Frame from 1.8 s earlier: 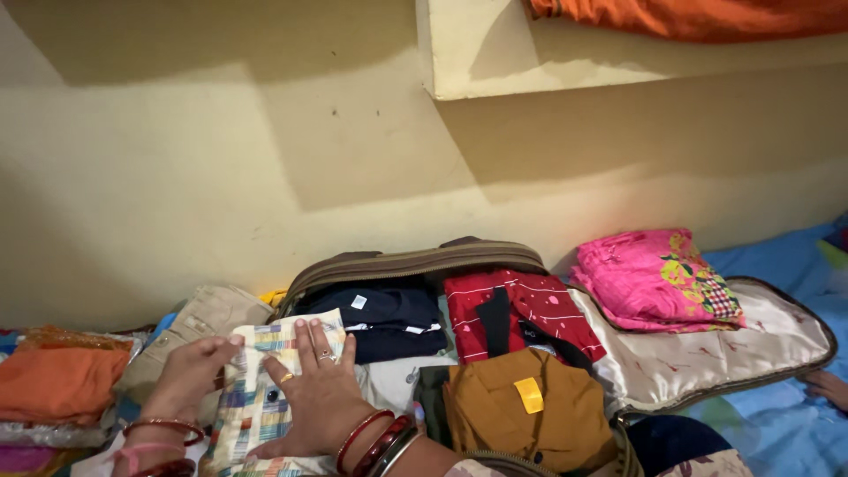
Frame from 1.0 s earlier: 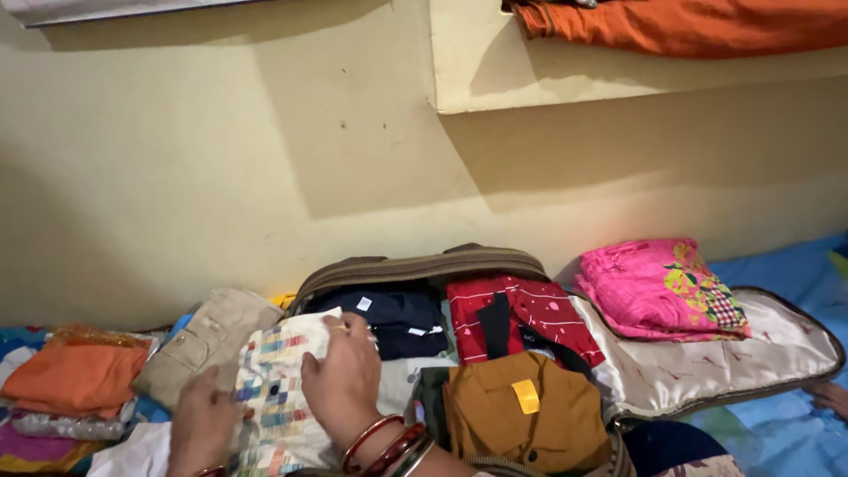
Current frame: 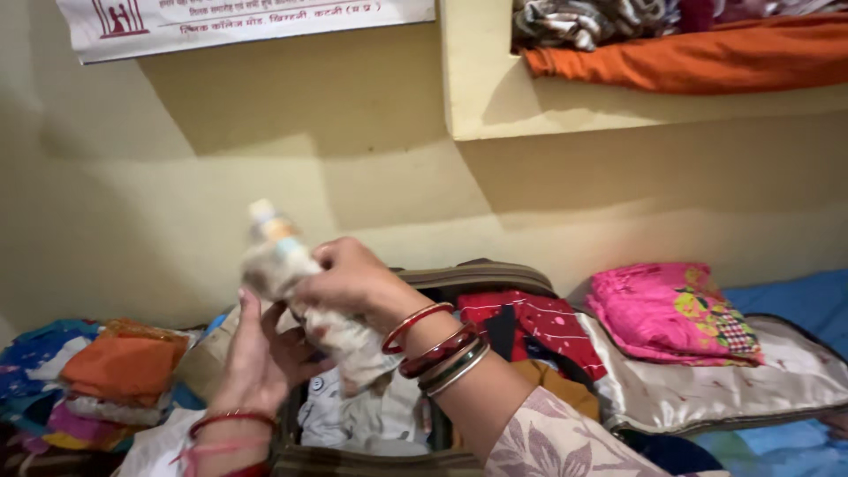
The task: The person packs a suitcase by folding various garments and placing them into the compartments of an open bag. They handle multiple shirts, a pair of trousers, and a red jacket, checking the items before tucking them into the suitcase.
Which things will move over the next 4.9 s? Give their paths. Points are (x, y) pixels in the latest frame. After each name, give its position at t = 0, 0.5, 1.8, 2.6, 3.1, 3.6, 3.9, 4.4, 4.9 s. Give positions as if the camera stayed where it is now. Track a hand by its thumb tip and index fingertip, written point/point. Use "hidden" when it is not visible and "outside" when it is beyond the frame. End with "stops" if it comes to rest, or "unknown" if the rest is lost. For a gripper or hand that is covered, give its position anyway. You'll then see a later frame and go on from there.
multicolored checked shirt: (315, 307) (347, 313) (356, 387) (357, 400) (354, 395) (353, 390) (356, 390) (353, 396) (361, 385)
left hand: (254, 290)/(299, 294) (311, 281)/(353, 278) (302, 387)/(294, 368) (291, 458)/(342, 354) (298, 454)/(339, 347) (304, 457)/(311, 352) (306, 452)/(312, 346) (303, 451)/(311, 352) (361, 412)/(334, 337)
right hand: (294, 296)/(301, 296) (418, 255)/(449, 255) (407, 392)/(430, 361) outside/(351, 365) (369, 474)/(351, 363) (391, 471)/(377, 364) (396, 474)/(382, 367) (407, 450)/(379, 365) (403, 449)/(373, 370)

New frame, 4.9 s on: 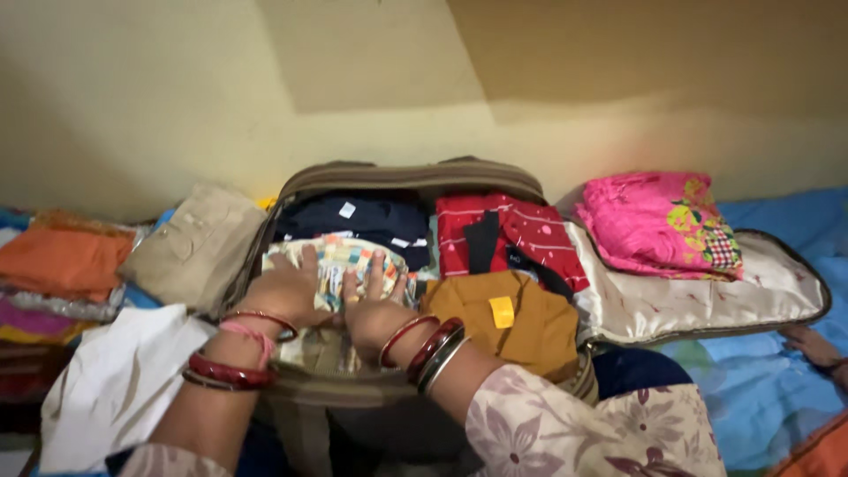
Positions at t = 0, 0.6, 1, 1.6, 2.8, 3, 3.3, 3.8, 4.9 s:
multicolored checked shirt: (334, 294) (332, 298) (353, 305) (327, 313) stops
red shirt with white striped collar: hidden hidden hidden outside outside outside outside outside (184, 409)
left hand: (334, 321)/(302, 244) (328, 309)/(289, 251) (121, 377)/(137, 354) outside outside outside outside unknown
right hand: (380, 357)/(347, 279) (375, 339)/(346, 282) (303, 347)/(290, 317) (172, 460)/(142, 445) outside outside outside outside (138, 468)/(147, 441)

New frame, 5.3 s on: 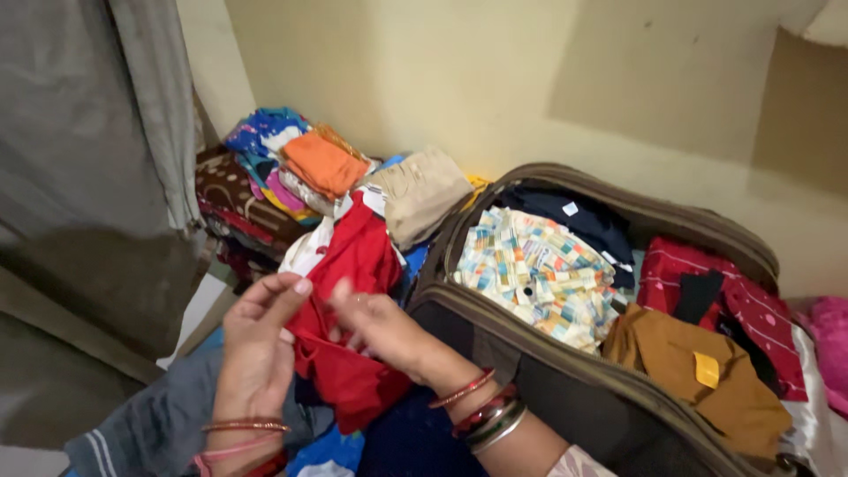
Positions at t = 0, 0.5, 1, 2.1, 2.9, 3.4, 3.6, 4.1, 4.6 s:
red shirt with white striped collar: (347, 318) (336, 325) (347, 338) (354, 344) (360, 358) (368, 358) (359, 364) (362, 357) (358, 351)
left hand: (302, 289)/(298, 280) (283, 290)/(280, 282) (301, 369)/(273, 330) (333, 340)/(306, 306) (336, 340)/(326, 327) (342, 346)/(334, 329) (308, 328)/(304, 314) (327, 358)/(316, 344) (325, 332)/(325, 324)
right hand: (339, 301)/(324, 315) (339, 324)/(356, 318) (350, 294)/(350, 275) (381, 294)/(362, 284) (380, 297)/(364, 283) (390, 293)/(383, 280) (361, 330)/(361, 309) (371, 307)/(360, 299) (381, 294)/(368, 291)

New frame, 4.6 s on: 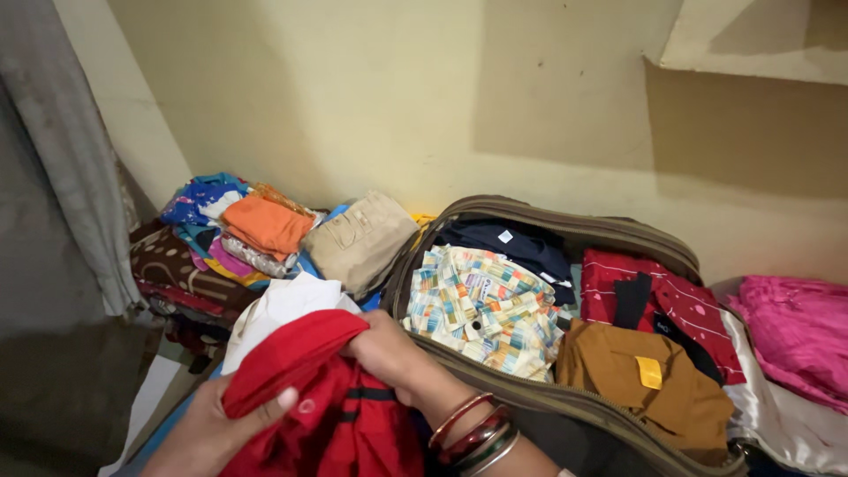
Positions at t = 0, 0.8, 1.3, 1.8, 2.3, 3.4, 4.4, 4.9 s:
red shirt with white striped collar: (325, 404) (342, 378) (324, 392) (275, 405) (322, 387) (274, 361) (132, 378) (227, 407)
left hand: (284, 392)/(286, 382) (284, 376)/(285, 359) (211, 351)/(235, 360) (182, 305)/(213, 302) (283, 358)/(292, 362) (154, 280)/(191, 269) (26, 387)/(53, 362) (130, 349)/(179, 326)
right hand: (338, 343)/(325, 341) (362, 322)/(333, 333) (352, 332)/(353, 330) (268, 383)/(280, 352) (336, 287)/(322, 297) (268, 445)/(342, 414) (115, 206)/(105, 241) (239, 353)/(250, 310)

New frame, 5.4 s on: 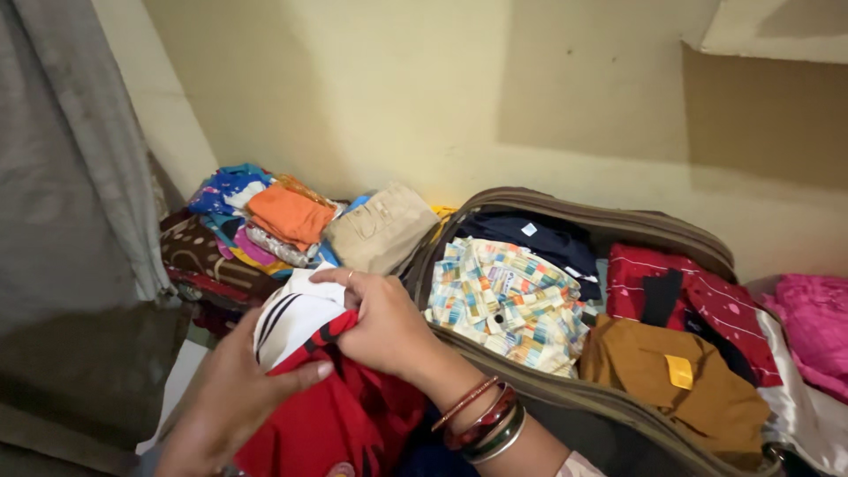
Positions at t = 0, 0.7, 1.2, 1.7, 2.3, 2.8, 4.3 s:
red shirt with white striped collar: (325, 397) (336, 381) (343, 369) (328, 375) (334, 381) (345, 367) (295, 375)
left hand: (321, 370)/(305, 309) (331, 367)/(325, 322) (321, 347)/(321, 326) (286, 350)/(287, 322) (302, 349)/(312, 338) (317, 352)/(305, 322) (120, 367)/(97, 363)
right hand: (336, 334)/(317, 291) (332, 322)/(338, 300) (358, 317)/(346, 308) (350, 361)/(356, 339) (351, 364)/(341, 347) (359, 310)/(326, 320) (378, 293)/(366, 284)

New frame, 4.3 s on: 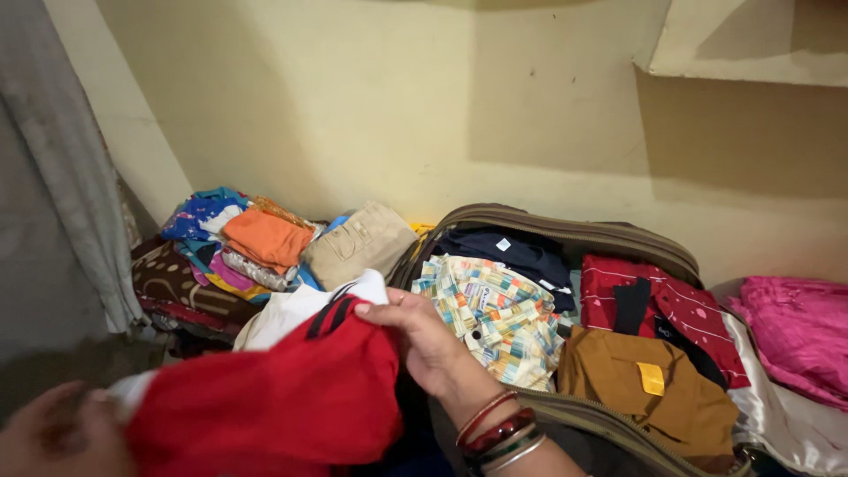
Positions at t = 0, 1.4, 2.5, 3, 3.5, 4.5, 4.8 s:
red shirt with white striped collar: (278, 397) (268, 379) (271, 354) (291, 380) (330, 374) (330, 393) (319, 397)
left hand: (93, 399)/(68, 396) (196, 329)/(153, 302) (184, 320)/(166, 308) (259, 326)/(258, 308) (269, 317)/(261, 291) (296, 387)/(291, 368) (259, 373)/(274, 343)
right hand: (361, 311)/(349, 302) (327, 335)/(332, 343) (326, 226)/(295, 239) (311, 279)/(293, 289) (348, 296)/(329, 291) (354, 326)/(329, 311) (328, 371)/(319, 352)

